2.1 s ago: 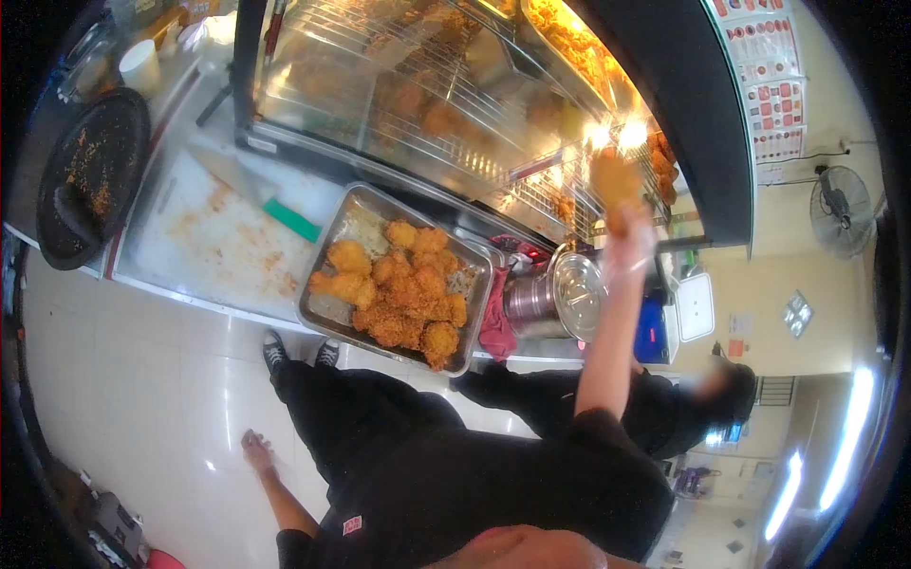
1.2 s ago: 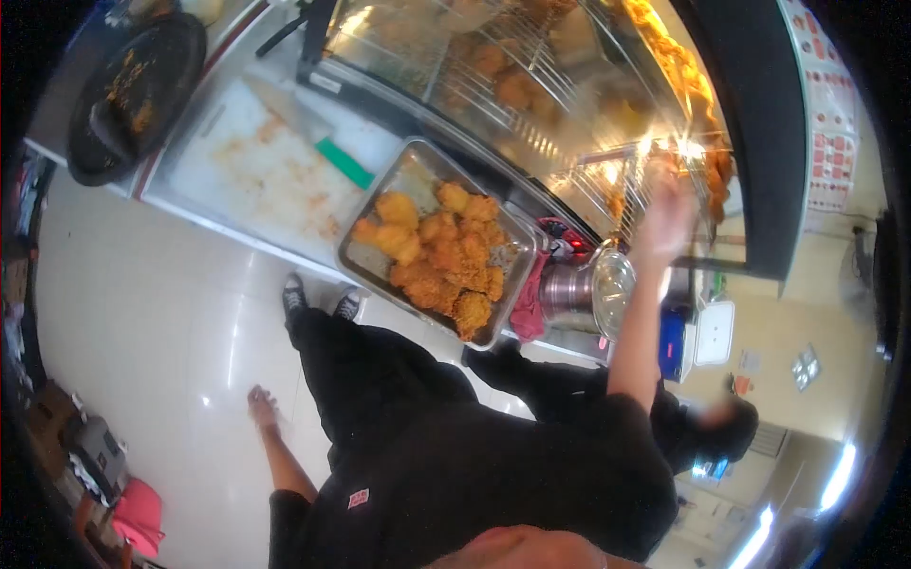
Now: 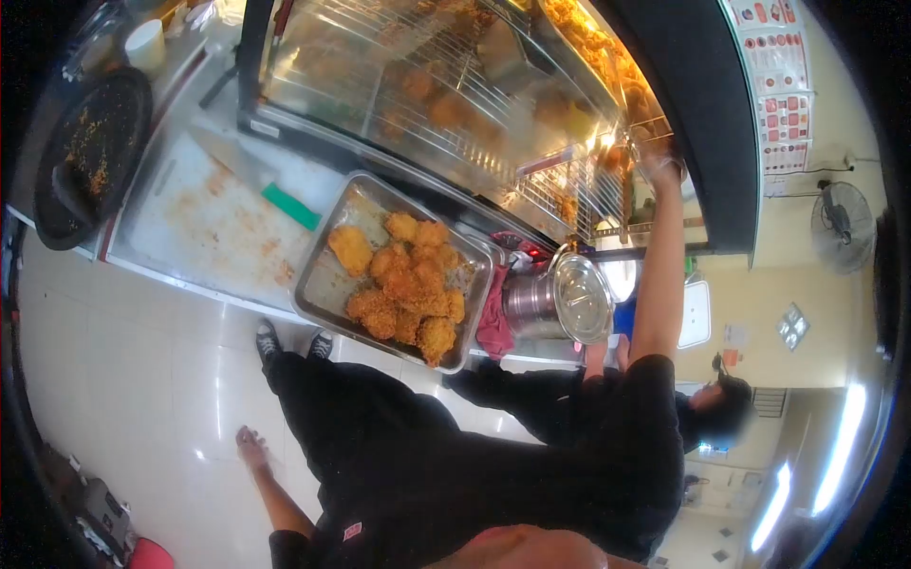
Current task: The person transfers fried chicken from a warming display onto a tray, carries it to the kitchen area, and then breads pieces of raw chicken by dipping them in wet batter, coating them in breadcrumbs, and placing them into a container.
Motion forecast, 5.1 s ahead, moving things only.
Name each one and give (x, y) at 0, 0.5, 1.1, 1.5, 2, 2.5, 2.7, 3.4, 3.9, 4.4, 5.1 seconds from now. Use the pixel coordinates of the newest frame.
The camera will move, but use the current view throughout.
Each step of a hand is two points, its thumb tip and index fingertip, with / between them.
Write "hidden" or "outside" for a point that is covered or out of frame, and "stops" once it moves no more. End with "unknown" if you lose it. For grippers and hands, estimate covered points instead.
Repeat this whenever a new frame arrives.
fried chicken piece: (403, 284) (403, 284) (594, 223) (662, 150) hidden hidden hidden hidden hidden hidden hidden
fried chicken drumstick: (414, 229) (414, 229) (414, 229) (414, 229) (414, 229) (414, 229) (414, 229) (413, 232) (514, 230) hidden hidden
left hand: (246, 430)/(244, 425) (249, 435)/(247, 430) (240, 429)/(238, 423) (248, 430)/(246, 425) (253, 447)/(251, 447) (242, 431)/(243, 431) (243, 446)/(243, 446) (217, 437)/(218, 437) (208, 421)/(201, 417) (238, 423)/(233, 421) (252, 451)/(251, 450)
right hand: (643, 138)/(657, 123) (413, 305)/(403, 261) (581, 224)/(601, 211) (681, 139)/(690, 129) (663, 111)/(673, 106) (657, 123)/(665, 116) (662, 158)/(671, 146) (434, 245)/(443, 222) (543, 250)/(538, 239) (654, 172)/(666, 165) (666, 199)/(668, 189)

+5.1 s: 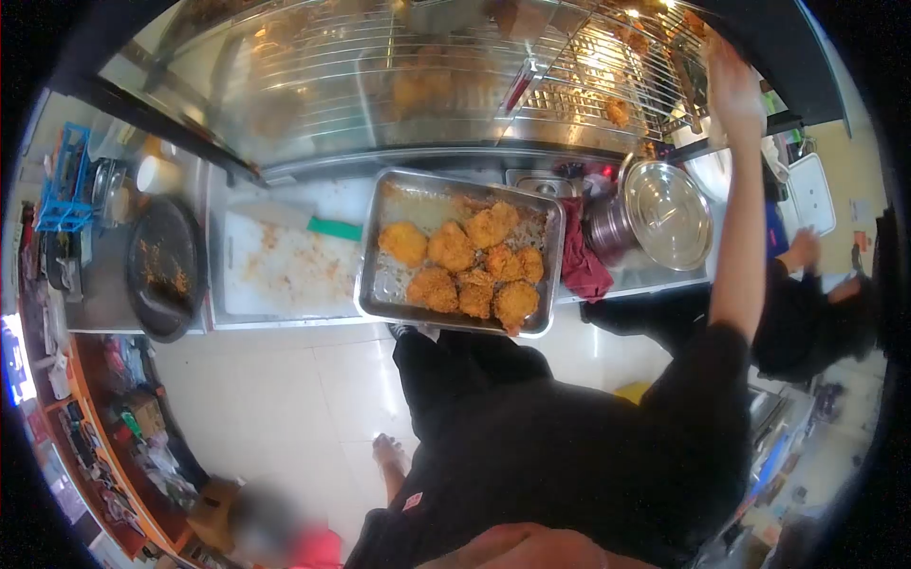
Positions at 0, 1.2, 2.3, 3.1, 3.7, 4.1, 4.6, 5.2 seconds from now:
fried chicken piece: (491, 225) (682, 84) hidden hidden hidden hidden hidden hidden
fried chicken piece: (512, 265) (512, 265) (512, 265) (687, 110) (695, 36) hidden hidden hidden
fried chicken piece: (515, 303) (515, 303) (515, 303) (515, 303) (515, 303) (515, 303) (506, 309) (699, 50)
left hand: (382, 434)/(383, 433) (352, 409)/(350, 406) (371, 418)/(371, 417) (359, 405)/(359, 402) (379, 420)/(380, 418) (377, 418)/(377, 416) (352, 409)/(351, 406) (361, 405)/(361, 402)
right hand: (713, 65)/(711, 51) (695, 83)/(699, 65) (539, 255)/(534, 217) (700, 111)/(722, 97) (687, 8)/outside (667, 90)/(669, 72) (519, 320)/(500, 293) (686, 56)/(712, 33)

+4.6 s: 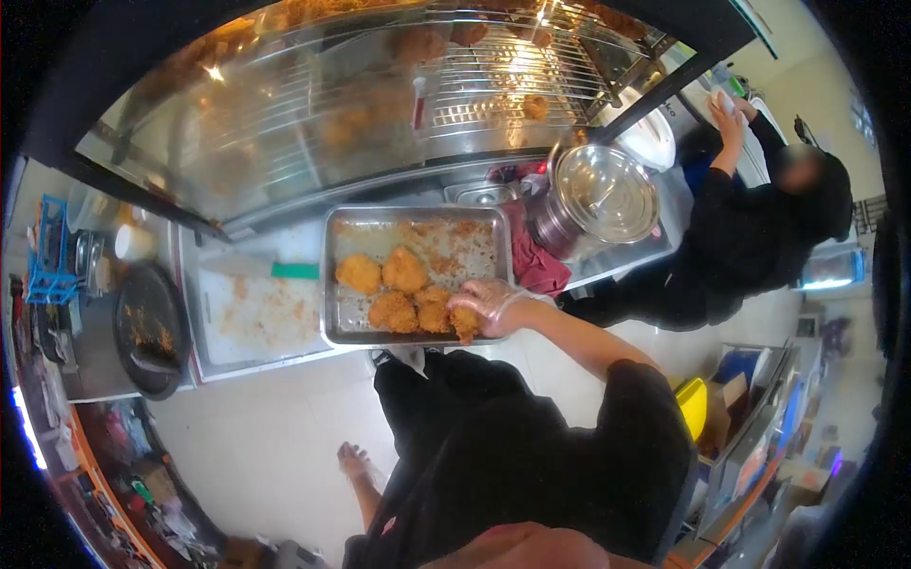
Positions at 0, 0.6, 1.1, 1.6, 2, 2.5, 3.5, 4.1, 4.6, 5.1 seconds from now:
fried chicken piece: (465, 319) (591, 25) hidden hidden hidden hidden hidden hidden hidden hidden
fried chicken piece: (433, 310) (433, 310) (433, 310) (445, 302) (517, 3) hidden hidden hidden hidden hidden
fried chicken piece: (393, 313) (393, 313) (393, 313) (393, 313) (393, 313) (393, 313) (386, 313) (456, 238) (589, 1) outside
left hand: (345, 444)/(344, 441) (353, 438)/(353, 436) (369, 455)/(368, 452) (360, 453)/(360, 450) (362, 440)/(360, 437) (374, 448)/(374, 445) (365, 449)/(361, 445) (358, 443)/(355, 440) (364, 442)/(363, 438) (381, 449)/(382, 446)
right hand: (478, 326)/(452, 303) (574, 34)/(596, 4) (491, 188)/(486, 158) (447, 290)/(459, 271) outside outside (383, 328)/(373, 290) (470, 239)/(469, 218) outside outside

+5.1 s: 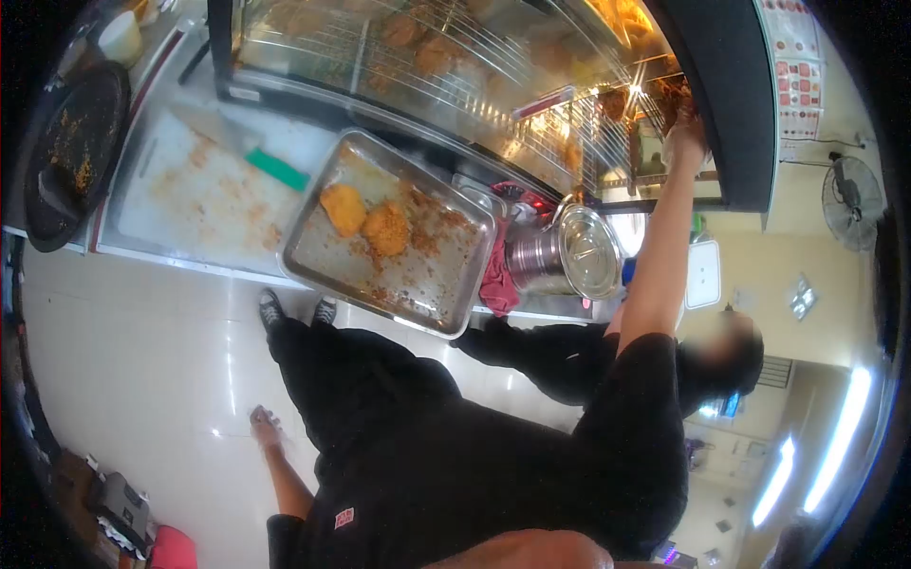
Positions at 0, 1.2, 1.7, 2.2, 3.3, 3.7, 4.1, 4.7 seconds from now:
fried chicken piece: (386, 229) (386, 229) (383, 225) (462, 205) hidden hidden hidden hidden
pale fried chicken piece: (343, 209) (343, 209) (343, 209) (343, 209) (332, 204) (462, 202) (656, 187) (680, 100)
left hand: (259, 408)/(259, 404) (258, 406)/(258, 403) (247, 397)/(248, 394) (241, 394)/(241, 389) (239, 398)/(238, 393) (238, 403)/(237, 399) (238, 383)/(237, 379) (258, 408)/(257, 405)
right hand: (674, 103)/(684, 99) (685, 112)/(697, 108) (379, 242)/(401, 197) (461, 204)/(485, 181) (331, 218)/(350, 185) (500, 194)/(479, 178) (680, 183)/(684, 178) (678, 99)/(687, 82)

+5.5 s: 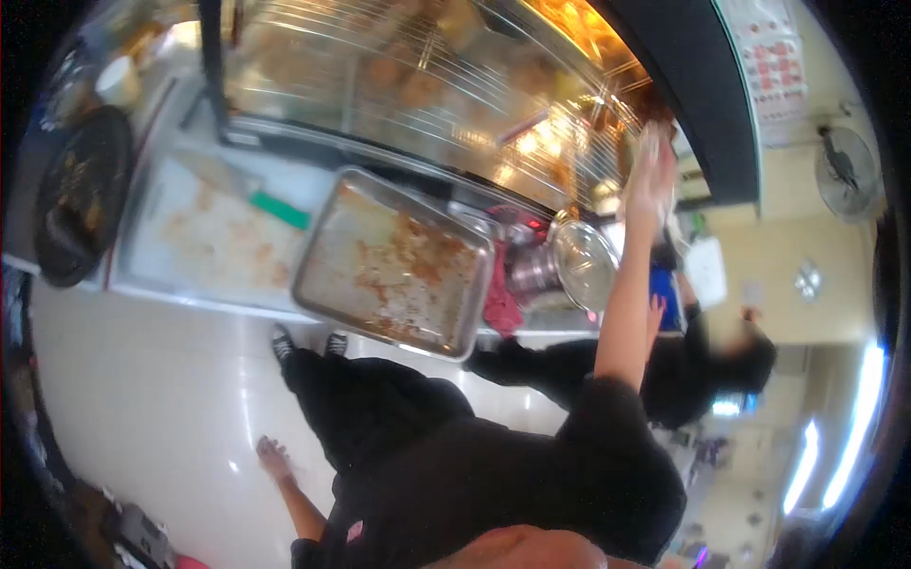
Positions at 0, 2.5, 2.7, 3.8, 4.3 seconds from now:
sliding glass door with red handle: (377, 78) (393, 50) (391, 59) (560, 142) (560, 142)
left hand: (265, 442)/(262, 435) (117, 161)/(132, 136) (123, 161)/(133, 154) (95, 368)/(94, 342) (159, 453)/(163, 446)
right hand: (640, 153)/(659, 144) (484, 186)/(491, 159) (523, 165)/(531, 135) (676, 350)/(672, 317) (381, 347)/(374, 343)

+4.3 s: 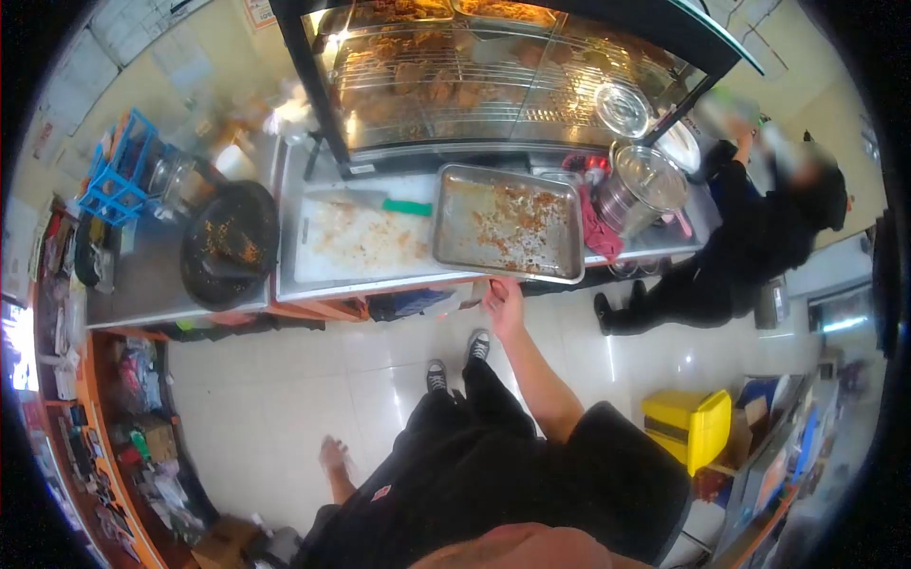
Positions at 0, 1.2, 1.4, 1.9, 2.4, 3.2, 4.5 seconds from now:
steel tray: (508, 223) (621, 418) (640, 471) (636, 568) outside outside (768, 531)
left hand: (325, 435)/(328, 432) (551, 129)/(528, 114) (529, 238)/(525, 221) (477, 474)/(475, 471) (638, 514)/(635, 510) (654, 556)/(650, 557) (769, 480)/(765, 480)
right hand: (509, 280)/(503, 281) (588, 469)/(595, 461) (596, 512)/(601, 505) outside outside outside (763, 538)/(763, 537)

